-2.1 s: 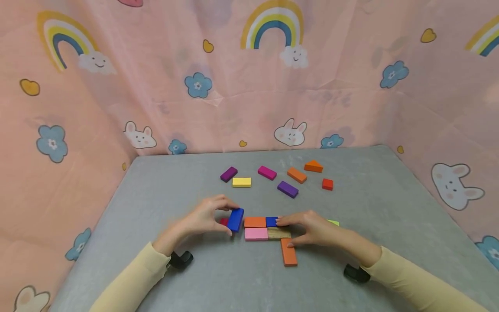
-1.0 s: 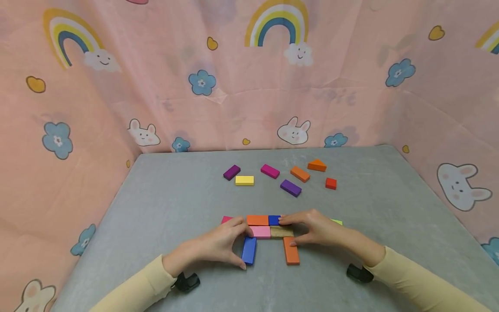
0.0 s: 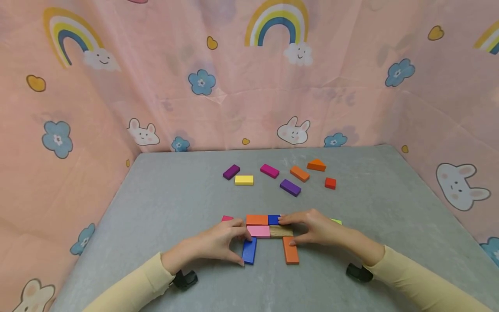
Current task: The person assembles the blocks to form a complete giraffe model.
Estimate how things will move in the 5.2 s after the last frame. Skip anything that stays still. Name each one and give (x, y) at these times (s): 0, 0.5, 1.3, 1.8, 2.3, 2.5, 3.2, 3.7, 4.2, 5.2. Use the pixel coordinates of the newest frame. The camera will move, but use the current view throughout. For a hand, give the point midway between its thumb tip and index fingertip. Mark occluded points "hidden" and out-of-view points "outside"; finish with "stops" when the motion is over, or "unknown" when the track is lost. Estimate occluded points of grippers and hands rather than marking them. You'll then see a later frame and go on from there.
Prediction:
pink square block: (227, 219) (227, 219) (227, 219) (227, 219) (227, 219) (227, 219) (227, 222) (227, 222) (235, 240) (250, 269)
left hand: (255, 252) (258, 253) (260, 253) (261, 252) (250, 228) (240, 219) (235, 222) (234, 223) (242, 241) (256, 270)

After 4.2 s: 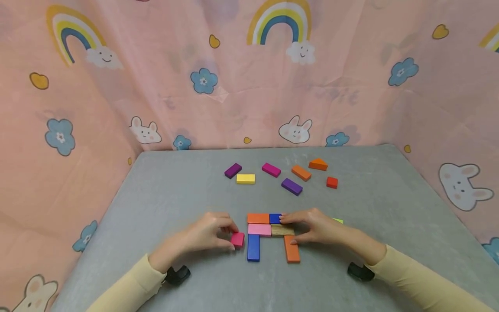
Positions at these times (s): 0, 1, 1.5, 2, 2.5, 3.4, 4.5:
pink square block: (237, 239) (251, 268) (250, 268) (249, 268) (251, 268) stops
left hand: (244, 240) (258, 269) (255, 269) (251, 265) (252, 265) (252, 265) (269, 236)

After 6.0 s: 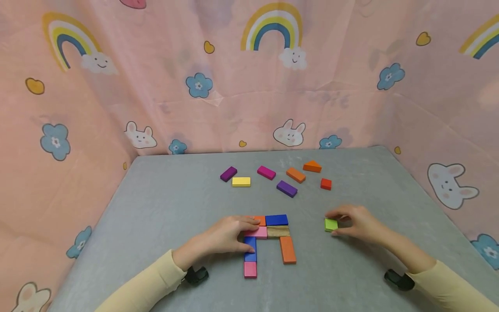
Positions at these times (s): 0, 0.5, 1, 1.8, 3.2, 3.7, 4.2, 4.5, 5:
lime green square block: (331, 225) (331, 225) (310, 234) (291, 263) (293, 271) stops
right hand: (335, 225) (335, 225) (316, 234) (297, 264) (306, 268) stops

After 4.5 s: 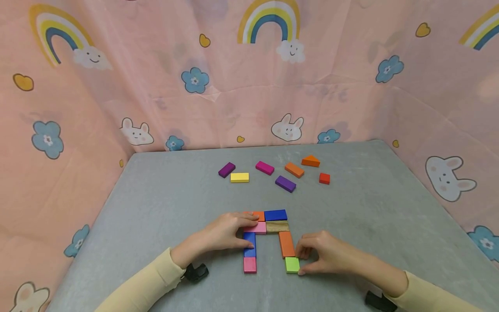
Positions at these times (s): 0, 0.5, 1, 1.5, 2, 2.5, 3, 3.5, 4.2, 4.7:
violet rectangular block: (285, 184) (285, 184) (285, 184) (285, 184) (285, 184) (285, 186) (283, 187) (283, 187) (294, 201) (297, 213)
right hand: (305, 263) (304, 263) (304, 263) (304, 232) (301, 187) (299, 188) (296, 185) (290, 185) (300, 200) (302, 213)

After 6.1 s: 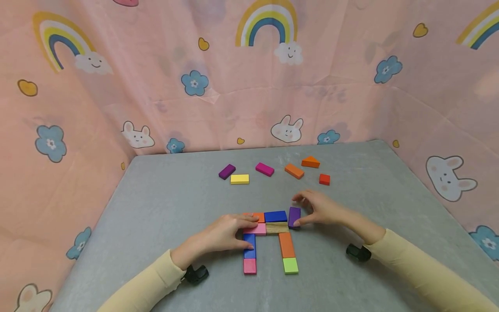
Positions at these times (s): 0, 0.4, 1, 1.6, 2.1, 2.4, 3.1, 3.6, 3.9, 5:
orange rectangular block: (294, 171) (294, 171) (293, 173) (291, 174) (291, 173) (294, 177) (296, 192) (296, 198) stops
right hand: (300, 209) (305, 173) (303, 175) (298, 172) (298, 171) (301, 176) (303, 192) (302, 198) (302, 198) (300, 189)

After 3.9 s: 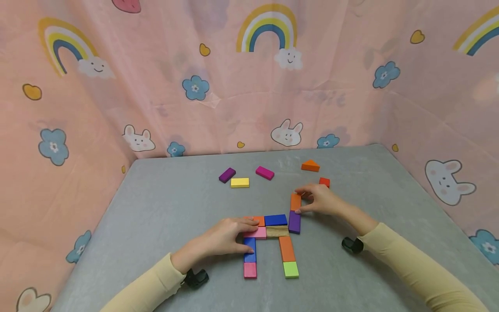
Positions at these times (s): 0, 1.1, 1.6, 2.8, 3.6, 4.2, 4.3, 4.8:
magenta rectangular block: (265, 172) (265, 172) (265, 172) (263, 175) (279, 172) (293, 184) stops
right hand: (302, 201) (300, 192) (283, 171) (269, 172) (284, 171) (297, 183) stops

